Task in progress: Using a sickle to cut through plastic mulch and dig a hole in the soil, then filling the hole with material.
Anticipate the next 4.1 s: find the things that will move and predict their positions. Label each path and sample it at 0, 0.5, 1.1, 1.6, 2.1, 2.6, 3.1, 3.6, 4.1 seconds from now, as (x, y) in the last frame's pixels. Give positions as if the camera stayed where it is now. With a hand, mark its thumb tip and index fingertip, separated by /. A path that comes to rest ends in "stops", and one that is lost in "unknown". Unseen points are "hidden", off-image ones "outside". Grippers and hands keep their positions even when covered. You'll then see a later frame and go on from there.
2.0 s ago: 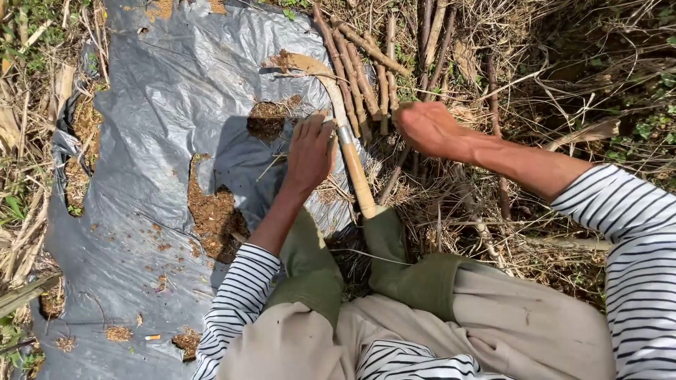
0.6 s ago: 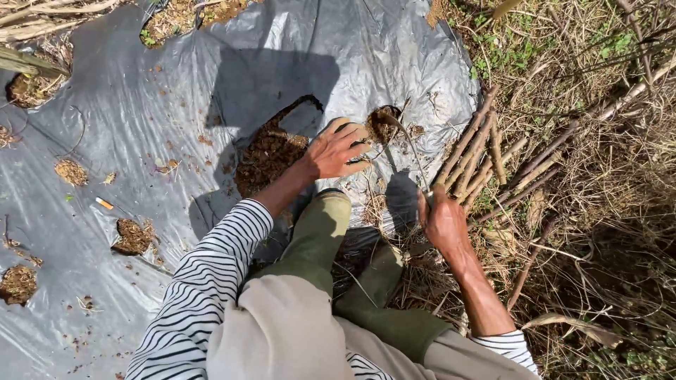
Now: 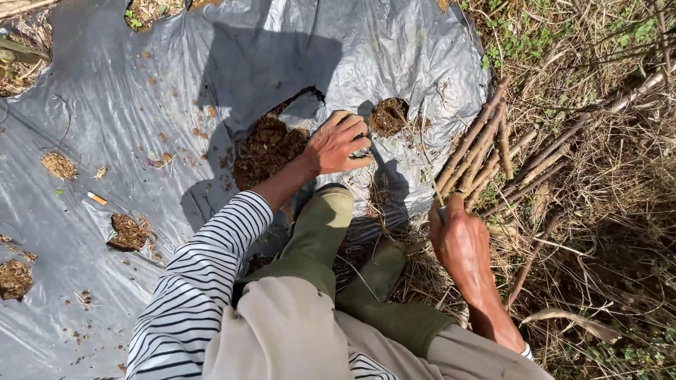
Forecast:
sickle with wooden handle: (435, 187) (432, 175) (424, 172) (436, 182) (422, 179) (442, 181) (437, 166) (438, 172) (431, 177)
right hand: (437, 211)/(442, 212) (424, 196)/(429, 195) (422, 195)/(423, 192) (437, 209)/(441, 207) (424, 204)/(427, 201) (439, 206)/(441, 204) (432, 189)/(433, 191) (430, 196)/(433, 194) (434, 199)/(432, 196)

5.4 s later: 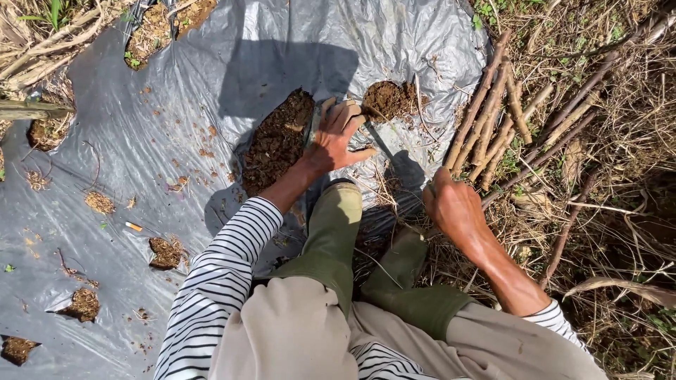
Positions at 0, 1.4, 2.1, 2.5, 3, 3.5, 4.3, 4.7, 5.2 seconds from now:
sickle with wooden handle: (424, 172) (447, 156) (448, 153) (428, 147) (439, 160) (414, 159) (427, 163) (437, 163) (431, 147)
right hand: (429, 193)/(433, 192) (445, 179)/(447, 176) (447, 175)/(444, 178) (422, 170)/(425, 169) (441, 185)/(443, 180) (427, 179)/(429, 176) (431, 185)/(432, 182) (438, 191)/(441, 186) (429, 170)/(430, 168)

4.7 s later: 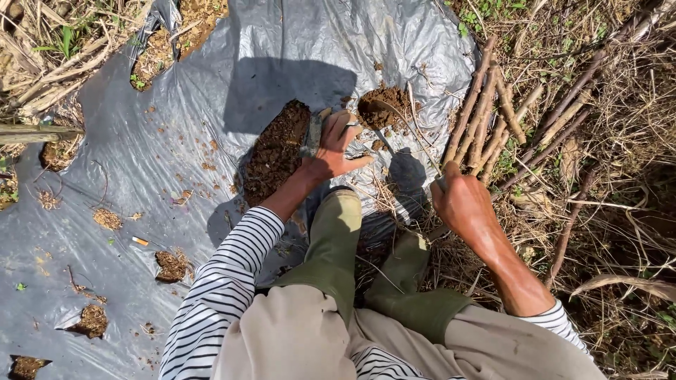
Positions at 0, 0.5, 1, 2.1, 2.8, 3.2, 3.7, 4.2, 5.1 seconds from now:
sickle with wooden handle: (434, 166) (428, 150) (437, 157) (433, 151) (430, 153) (431, 156) (442, 157) (435, 156) (413, 169)
right hand: (436, 193)/(439, 189) (427, 173)/(428, 171) (435, 187)/(439, 181) (439, 172)/(438, 172) (427, 178)/(430, 175) (430, 183)/(434, 180) (440, 180)/(443, 177) (435, 182)/(435, 174) (432, 190)/(432, 183)

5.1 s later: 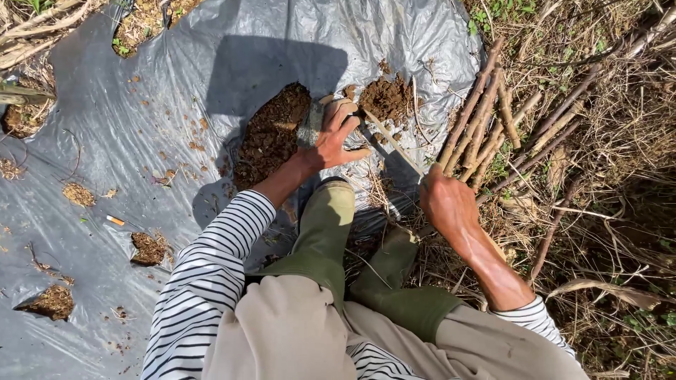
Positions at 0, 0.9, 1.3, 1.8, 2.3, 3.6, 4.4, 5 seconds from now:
sickle with wooden handle: (413, 165) (436, 165) (434, 172) (428, 159) (434, 158) (429, 153) (440, 162) (430, 164)

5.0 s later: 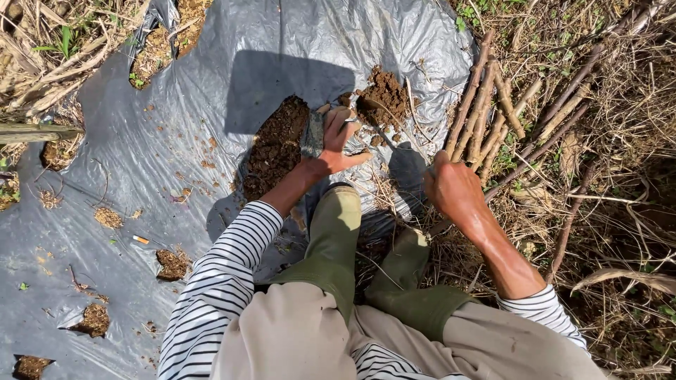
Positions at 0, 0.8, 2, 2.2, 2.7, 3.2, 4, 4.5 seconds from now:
sickle with wooden handle: (428, 157) (465, 150) (432, 99) (434, 96) (433, 105) (458, 87) (478, 123) (452, 138)
handful of brown soil: hidden (384, 92) (373, 92) (376, 90) (373, 89) (378, 58) (366, 31) (366, 31)
left hand: (374, 153)/(357, 130) (382, 139)/(365, 113) (392, 117)/(391, 101) (394, 115)/(393, 100) (391, 112)/(392, 104) (397, 50)/(388, 56) (383, 83)/(359, 32) (369, 81)/(373, 58)
right hand: (437, 175)/(432, 174) (453, 176)/(455, 172) (409, 117)/(424, 123) (415, 116)/(429, 124) (416, 126)/(429, 130) (435, 105)/(439, 106) (472, 148)/(467, 158) (451, 155)/(450, 162)

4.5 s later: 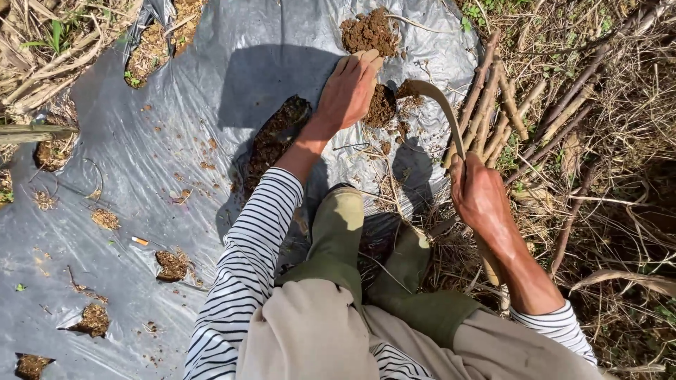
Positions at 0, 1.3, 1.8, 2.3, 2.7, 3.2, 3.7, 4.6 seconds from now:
sickle with wooden handle: (459, 148) (418, 133) (429, 160) (411, 153) (417, 149) (413, 150) (432, 151) (420, 149)
left hand: (373, 85)/(378, 62) (388, 147)/(360, 72) (369, 134)/(356, 73) (345, 100)/(359, 75) stops
right hand: (458, 166)/(457, 172) (429, 152)/(431, 164) (441, 171)/(447, 165) (419, 166)/(423, 176) (429, 165)/(429, 172) (435, 166)/(438, 173) (450, 162)/(455, 162) (435, 162)/(440, 169)

